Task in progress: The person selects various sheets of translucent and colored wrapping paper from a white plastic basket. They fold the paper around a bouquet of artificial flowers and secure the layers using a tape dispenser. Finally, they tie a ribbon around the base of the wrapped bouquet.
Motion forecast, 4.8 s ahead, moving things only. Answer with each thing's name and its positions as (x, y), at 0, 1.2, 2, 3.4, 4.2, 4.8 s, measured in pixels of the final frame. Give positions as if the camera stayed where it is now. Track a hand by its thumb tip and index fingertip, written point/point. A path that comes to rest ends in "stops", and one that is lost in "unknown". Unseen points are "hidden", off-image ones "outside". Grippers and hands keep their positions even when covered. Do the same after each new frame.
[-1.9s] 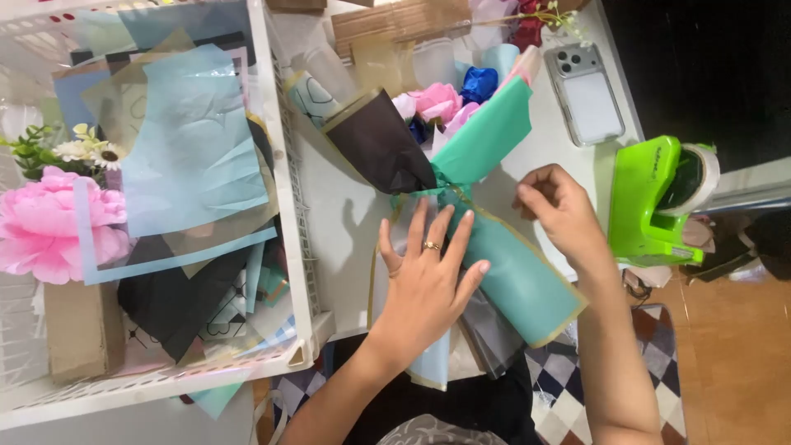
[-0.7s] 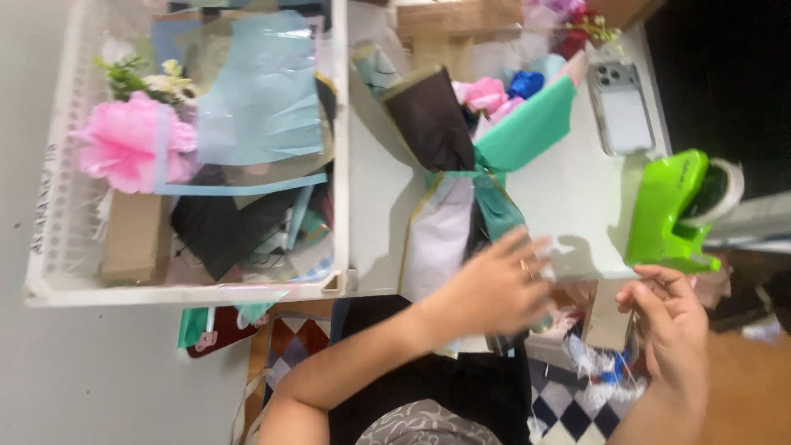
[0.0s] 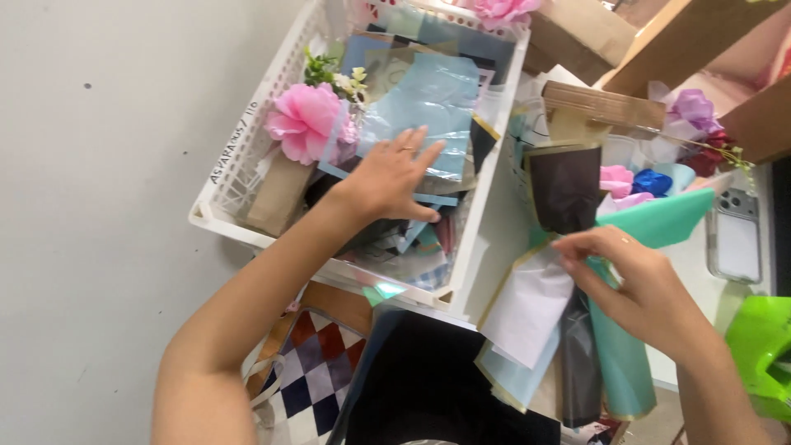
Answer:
bunch of light blue and beige translucent sheets: (420, 124) (380, 75) (401, 106) (393, 102) stops
black sheet with gold edge: (371, 216) (392, 86) (430, 73) (410, 58) stops
blue and lavender gradient sheets: hidden (418, 148) (412, 128) (412, 110) (416, 102) (420, 102)
left hand: (437, 220)/(442, 142) (370, 94)/(360, 100) (403, 137)/(388, 132) (395, 127)/(383, 128) stops
right hand: (570, 264)/(558, 254) (447, 201)/(452, 196) (433, 196)/(409, 146) (414, 166)/(410, 158) (416, 199)/(398, 180) (403, 183)/(395, 179)

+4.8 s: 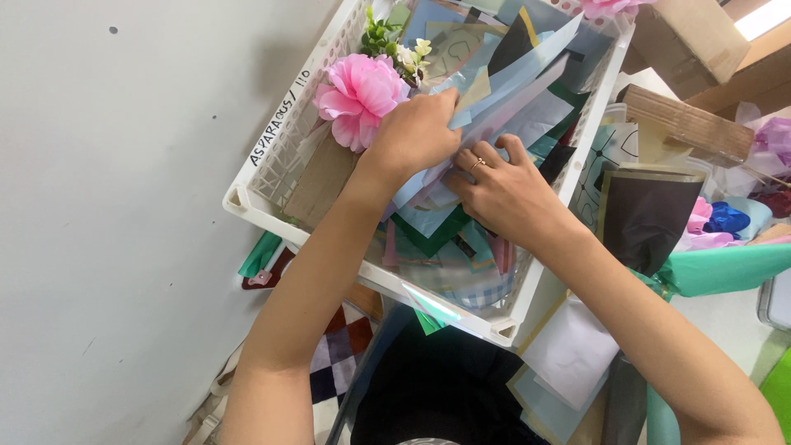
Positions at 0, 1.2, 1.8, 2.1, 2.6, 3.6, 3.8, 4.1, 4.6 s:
white sheet with gold border: hidden (570, 254) (731, 161) (654, 169) (556, 57) (508, 47) (517, 46) (571, 125) (483, 175)
pale blue sheet with gold border: (433, 210) (557, 235) outside (735, 168) (702, 126) (504, 202) stops
bunch of light blue and beige translucent sheets: (470, 93) (495, 96) (474, 179) (474, 179) (474, 179) (474, 179) (474, 179) (618, 146) (676, 147)
black sheet with gold edge: (512, 47) hidden (440, 221) stops
blue and lavender gradient sheets: (501, 99) (482, 178) hidden hidden hidden hidden hidden hidden hidden
left hand: (464, 127)/(449, 120) (484, 167)/(459, 150) (563, 153)/(577, 159) (528, 116)/(527, 134) (457, 52)/(472, 35) (427, 43)/(410, 50) (430, 42)/(424, 49) (486, 111)/(502, 112) (457, 104)/(467, 67)
right hand: (466, 190)/(456, 184) (619, 258)/(610, 268) (697, 143)/(714, 134) (695, 133)/(692, 114) (684, 143)/(699, 120) (552, 174)/(606, 201) (568, 181)/(602, 206) (654, 162)/(650, 182) outside

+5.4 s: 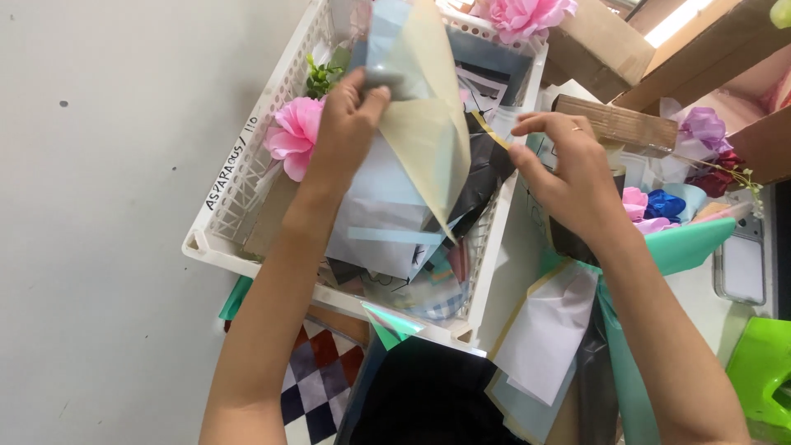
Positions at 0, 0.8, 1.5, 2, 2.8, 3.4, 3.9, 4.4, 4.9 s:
bunch of light blue and beige translucent sheets: (414, 117) (394, 70) (420, 126) (418, 128) (402, 180) (379, 171) (379, 174) (401, 200) hidden
black sheet with gold edge: (482, 173) (506, 142) (485, 157) (485, 134) (431, 96) (420, 88) (419, 86) (440, 116) (367, 69)
blue and lavender gradient sheets: hidden hidden hidden hidden (440, 189) (440, 189) (470, 134) (468, 120) (397, 110)
left hand: (387, 91)/(404, 80) (323, 54)/(339, 49) (359, 94)/(372, 76) (345, 96)/(363, 71) (431, 156)/(422, 96) (391, 142)/(400, 100) (389, 141)/(399, 106) (478, 180)/(447, 88) (369, 118)/(368, 70)
right hand: (516, 149)/(514, 135) (558, 117)/(575, 121) (475, 107)/(468, 97) (519, 84)/(486, 90) (476, 62)/(451, 75) (475, 142)/(494, 105) (557, 65)/(558, 68) (480, 85)/(489, 63) (465, 181)/(481, 109)

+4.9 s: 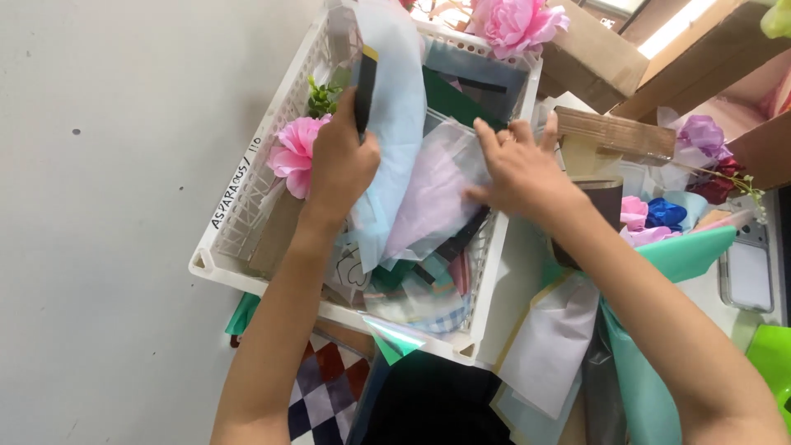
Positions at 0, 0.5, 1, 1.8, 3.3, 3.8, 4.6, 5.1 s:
translucent pale pink sheet: (439, 185) (520, 72) (425, 211) (426, 192) (366, 53) (285, 38) (400, 65) (610, 164)
black sheet with gold edge: (365, 89) (348, 81) (333, 78) (343, 79) (516, 171) stops
blue and lavender gradient sheets: (393, 130) (382, 136) (375, 119) (358, 110) hidden hidden hidden hidden
white-to-blue gradient translucent sheet: hidden hidden hidden hidden (479, 116) (487, 157) (431, 222) (431, 222)
left hand: (368, 135)/(366, 89) (350, 127)/(355, 88) (337, 125)/(346, 89) (345, 128)/(339, 84) (406, 130)/(406, 68) (299, 82)/(309, 56) (386, 107)/(405, 85) (603, 265)/(650, 229)
right hand: (464, 194)/(478, 123) (564, 66)/(564, 31) (463, 168)/(462, 166) (444, 144)/(451, 136) (487, 16)/(492, 11) (535, 31)/(565, 43) (537, 161)/(541, 141) (646, 314)/(613, 301)

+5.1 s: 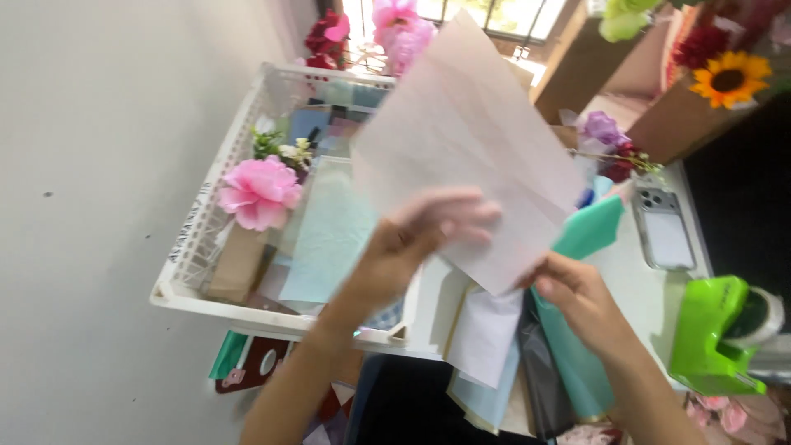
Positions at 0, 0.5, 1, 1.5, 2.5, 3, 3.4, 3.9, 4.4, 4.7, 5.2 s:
translucent pale pink sheet: (467, 155) (619, 319) (587, 352) (558, 310) (573, 355) (561, 363) (533, 350) (489, 327) (491, 316) stops
left hand: (450, 227)/(479, 194) (555, 295)/(571, 278) (555, 282)/(561, 287) (533, 269)/(539, 264) (593, 331)/(588, 313) (585, 320)/(587, 323) (557, 316)/(555, 318) (507, 277)/(505, 287) (513, 266)/(509, 275) (511, 265)/(503, 275) (503, 274)/(485, 269)
right hand: (540, 276)/(518, 271) (643, 383)/(639, 365) (639, 400)/(638, 383) (606, 389)/(588, 375) (628, 334)/(619, 337) (602, 341)/(599, 343) (563, 322)/(569, 318) (585, 304)/(588, 284) (543, 296)/(532, 251) (545, 293)/(523, 247) (550, 296)/(520, 247)

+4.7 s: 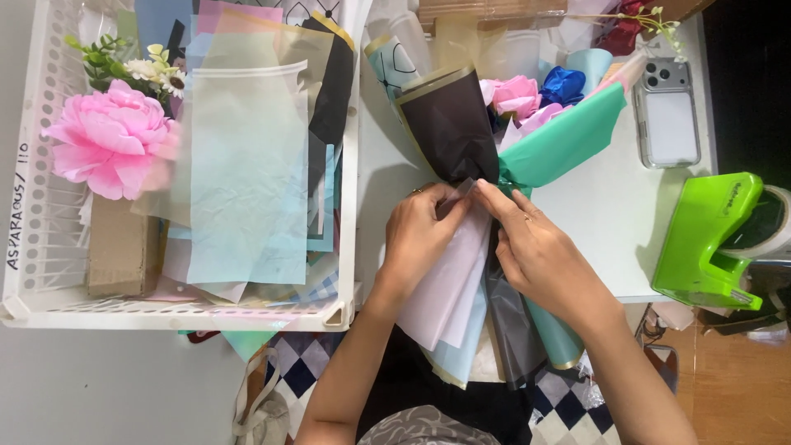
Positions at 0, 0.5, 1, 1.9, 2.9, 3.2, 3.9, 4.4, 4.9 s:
translucent pale pink sheet: (445, 266) (450, 269) (450, 271) (456, 272) (520, 295) (524, 297) (520, 298) (523, 298) (517, 295)
strip of clear tape: hidden hidden hidden hidden (741, 263) (751, 273) (699, 316) (696, 331) (566, 243)
left hand: (470, 199)/(462, 208) (462, 207)/(441, 202) (467, 219)/(467, 216) (473, 237)/(484, 220) (532, 252)/(547, 238) stops
right hand: (510, 235)/(481, 181) (517, 234)/(479, 178) (509, 229)/(481, 174) (593, 245)/(584, 213) (737, 270)/(760, 263) (764, 275)/outside (692, 325)/(705, 324) (700, 343)/(710, 345) (574, 250)/(580, 250)

